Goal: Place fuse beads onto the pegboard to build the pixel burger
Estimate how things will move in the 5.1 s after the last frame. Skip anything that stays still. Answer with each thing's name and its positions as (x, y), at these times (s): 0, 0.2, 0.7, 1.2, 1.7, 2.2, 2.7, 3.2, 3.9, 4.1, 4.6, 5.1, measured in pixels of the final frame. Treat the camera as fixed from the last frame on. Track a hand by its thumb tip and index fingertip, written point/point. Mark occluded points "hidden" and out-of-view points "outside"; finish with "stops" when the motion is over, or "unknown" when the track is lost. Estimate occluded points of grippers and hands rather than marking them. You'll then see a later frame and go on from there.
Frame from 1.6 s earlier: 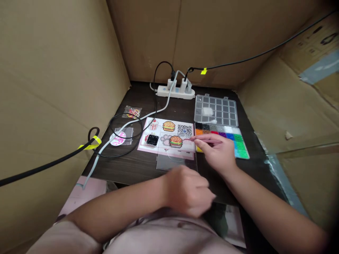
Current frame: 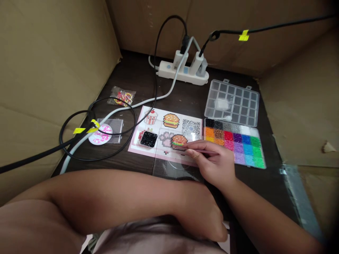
pink tweezers: (200, 150) (199, 149) (201, 150) (203, 149) (247, 147) (267, 161) (249, 154) (247, 153) (247, 153) (247, 153) (248, 154) (261, 156)
left hand: (206, 232)/(203, 233) (207, 234)/(202, 233) (207, 233)/(204, 232) (217, 236)/(207, 234) (173, 115)/(177, 105) (156, 120)/(157, 119) (159, 119)/(158, 118) stops
right hand: (189, 148)/(186, 148) (188, 148)/(186, 147) (189, 148)/(187, 147) (191, 148)/(188, 147) (231, 142)/(229, 139) (249, 152)/(250, 149) (236, 148)/(235, 147) (235, 148)/(234, 146) (236, 147)/(235, 146) (236, 148)/(234, 147) (237, 148)/(234, 147) (243, 147)/(242, 147)

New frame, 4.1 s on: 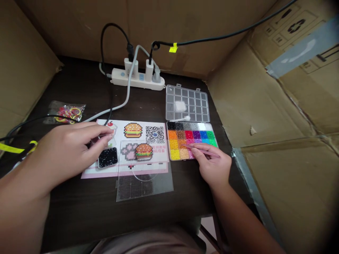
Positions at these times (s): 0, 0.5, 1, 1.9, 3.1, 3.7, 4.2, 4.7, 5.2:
pink tweezers: (202, 150) (203, 150) (210, 152) (161, 160) (160, 161) (214, 152) (205, 149) (203, 148) (202, 147)
right hand: (193, 148)/(192, 146) (194, 147)/(192, 146) (196, 146)/(196, 146) (151, 159)/(148, 160) (150, 160)/(146, 160) (198, 147)/(199, 144) (195, 147)/(194, 145) (194, 144)/(192, 142) (194, 144)/(193, 142)

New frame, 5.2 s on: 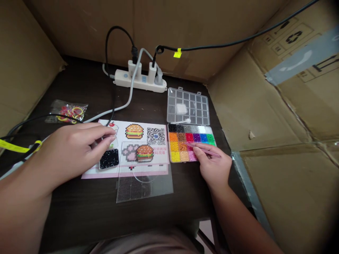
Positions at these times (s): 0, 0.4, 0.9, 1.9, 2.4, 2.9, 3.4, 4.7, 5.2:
pink tweezers: (203, 150) (204, 149) (208, 155) (166, 161) (163, 163) (163, 163) (165, 162) (201, 149) (201, 148)
right hand: (194, 146)/(194, 145) (195, 146)/(195, 145) (196, 151)/(196, 149) (156, 160)/(153, 160) (154, 161)/(150, 162) (153, 162)/(150, 162) (155, 160)/(152, 161) (192, 145)/(191, 146) (191, 145)/(191, 145)

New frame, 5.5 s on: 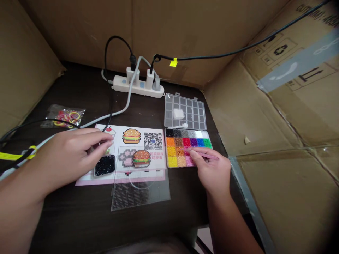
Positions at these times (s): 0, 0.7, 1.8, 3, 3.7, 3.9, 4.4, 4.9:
pink tweezers: (201, 154) (162, 167) (161, 168) (197, 156) stops
right hand: (190, 150)/(190, 149) (153, 165)/(150, 166) (151, 167)/(148, 167) (188, 152)/(187, 153) stops

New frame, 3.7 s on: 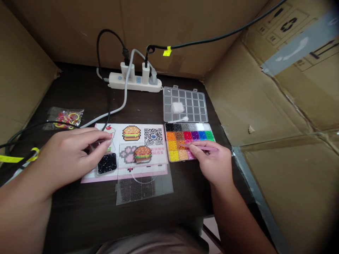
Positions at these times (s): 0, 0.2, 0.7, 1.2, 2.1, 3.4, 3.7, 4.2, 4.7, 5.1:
pink tweezers: (200, 147) (199, 147) (199, 148) (200, 148) (164, 161) stops
right hand: (189, 144)/(190, 145) (188, 144)/(189, 145) (188, 145)/(188, 144) (189, 144)/(189, 144) (154, 160)/(151, 161) stops

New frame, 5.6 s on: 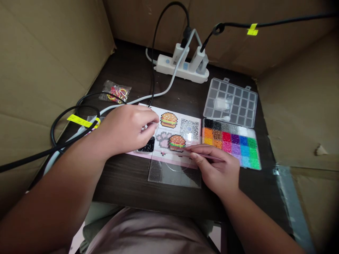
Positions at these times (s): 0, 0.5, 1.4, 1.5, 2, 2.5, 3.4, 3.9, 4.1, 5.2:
pink tweezers: (204, 155) (203, 155) (204, 155) (204, 155) (224, 153) (266, 158) (246, 156) (247, 156) (254, 157) (207, 153)
right hand: (192, 151)/(189, 151) (191, 152)/(188, 151) (191, 152)/(188, 152) (192, 152)/(188, 151) (212, 150)/(212, 148) (252, 153)/(249, 148) (235, 150)/(232, 149) (235, 150)/(232, 149) (242, 150)/(238, 149) (195, 150)/(193, 151)

